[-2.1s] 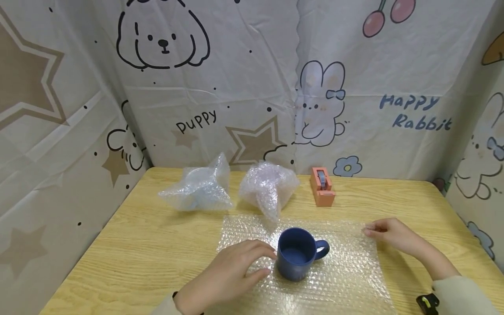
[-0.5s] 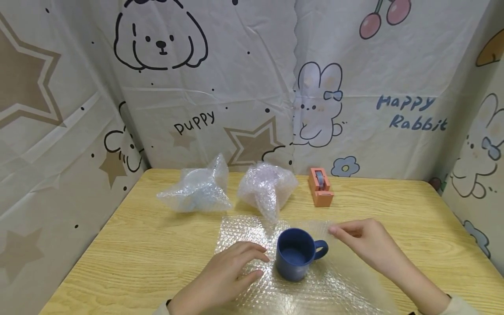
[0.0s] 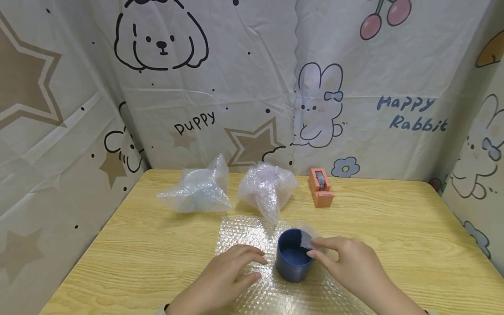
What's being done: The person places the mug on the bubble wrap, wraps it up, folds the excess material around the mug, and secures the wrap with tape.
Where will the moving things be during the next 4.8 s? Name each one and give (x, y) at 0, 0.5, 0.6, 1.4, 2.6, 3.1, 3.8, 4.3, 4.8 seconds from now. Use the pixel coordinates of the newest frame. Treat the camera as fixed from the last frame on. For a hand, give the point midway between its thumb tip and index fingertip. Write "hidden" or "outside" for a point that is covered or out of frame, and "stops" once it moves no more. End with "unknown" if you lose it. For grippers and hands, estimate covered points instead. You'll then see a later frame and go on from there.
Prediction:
clear bubble wrap sheet: (280, 284) (271, 279) (271, 279) (259, 275) (266, 279) (272, 284) (288, 289) stops
left hand: (258, 265) (255, 263) (253, 262) (221, 220) (249, 240) (259, 246) (286, 245) (288, 258) (287, 256)
right hand: (301, 244) (299, 259) (299, 260) (300, 263) (300, 263) (300, 264) (300, 266) (300, 265) (303, 259)

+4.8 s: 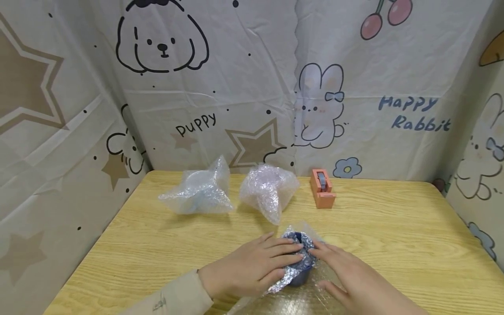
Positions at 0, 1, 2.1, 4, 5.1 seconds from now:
clear bubble wrap sheet: (290, 289) (291, 288) (296, 286) (307, 287) (293, 284)
left hand: (289, 258) (290, 253) (295, 238) stops
right hand: (305, 261) (307, 265) (328, 283) unknown

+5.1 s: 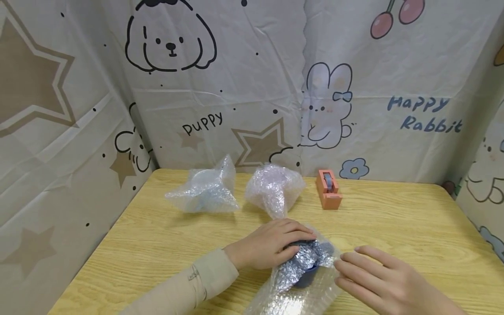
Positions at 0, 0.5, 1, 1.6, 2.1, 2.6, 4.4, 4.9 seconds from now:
clear bubble wrap sheet: (299, 284) (293, 284) (293, 284) (293, 282) (291, 281) (291, 281) (286, 279) (285, 279)
dark blue mug: (306, 263) (296, 264) (301, 267) (302, 264) (301, 261) (300, 261) (299, 256) (299, 255)
right hand: (332, 292) (300, 261) (294, 254) (297, 260) (296, 266) (296, 267) (294, 263) (294, 261)

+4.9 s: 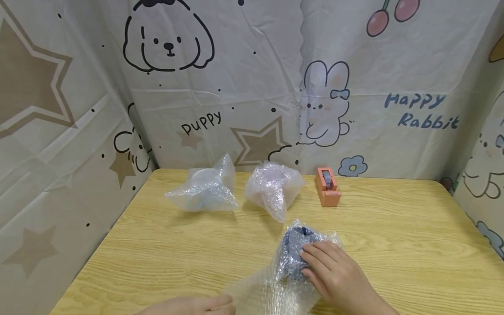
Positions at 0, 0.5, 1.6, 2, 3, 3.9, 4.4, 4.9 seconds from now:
clear bubble wrap sheet: (285, 276) (290, 274) (298, 267) (301, 264) (304, 265) (303, 264) (307, 264) (309, 264)
left hand: outside (249, 308) (292, 227) (302, 224) (294, 243) (293, 246) (295, 253) (294, 260)
right hand: (293, 258) (293, 259) (296, 258) (306, 263) (301, 257) (309, 257) (313, 249) (312, 248)

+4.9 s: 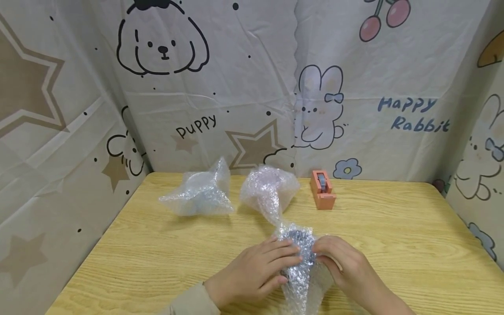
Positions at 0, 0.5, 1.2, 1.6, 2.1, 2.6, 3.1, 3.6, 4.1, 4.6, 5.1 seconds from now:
strip of clear tape: hidden hidden hidden hidden hidden hidden hidden (325, 187) (327, 192) (326, 195) (326, 199)
right hand: (307, 252) (311, 246) (317, 195) (319, 187) (320, 195) (319, 194) (320, 191) (318, 190) (322, 195) (322, 201) (320, 206)

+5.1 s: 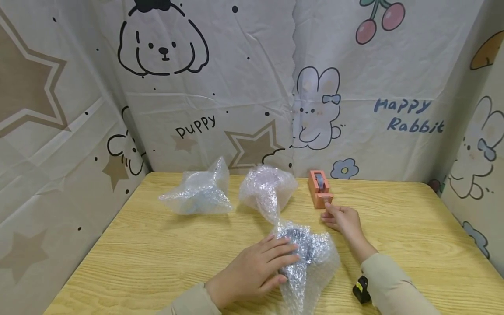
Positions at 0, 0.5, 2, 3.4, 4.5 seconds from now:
strip of clear tape: (324, 199) (323, 201) (322, 211) (305, 221) (306, 231)
right hand: (318, 205) (315, 206) (312, 212) (303, 224) (304, 231)

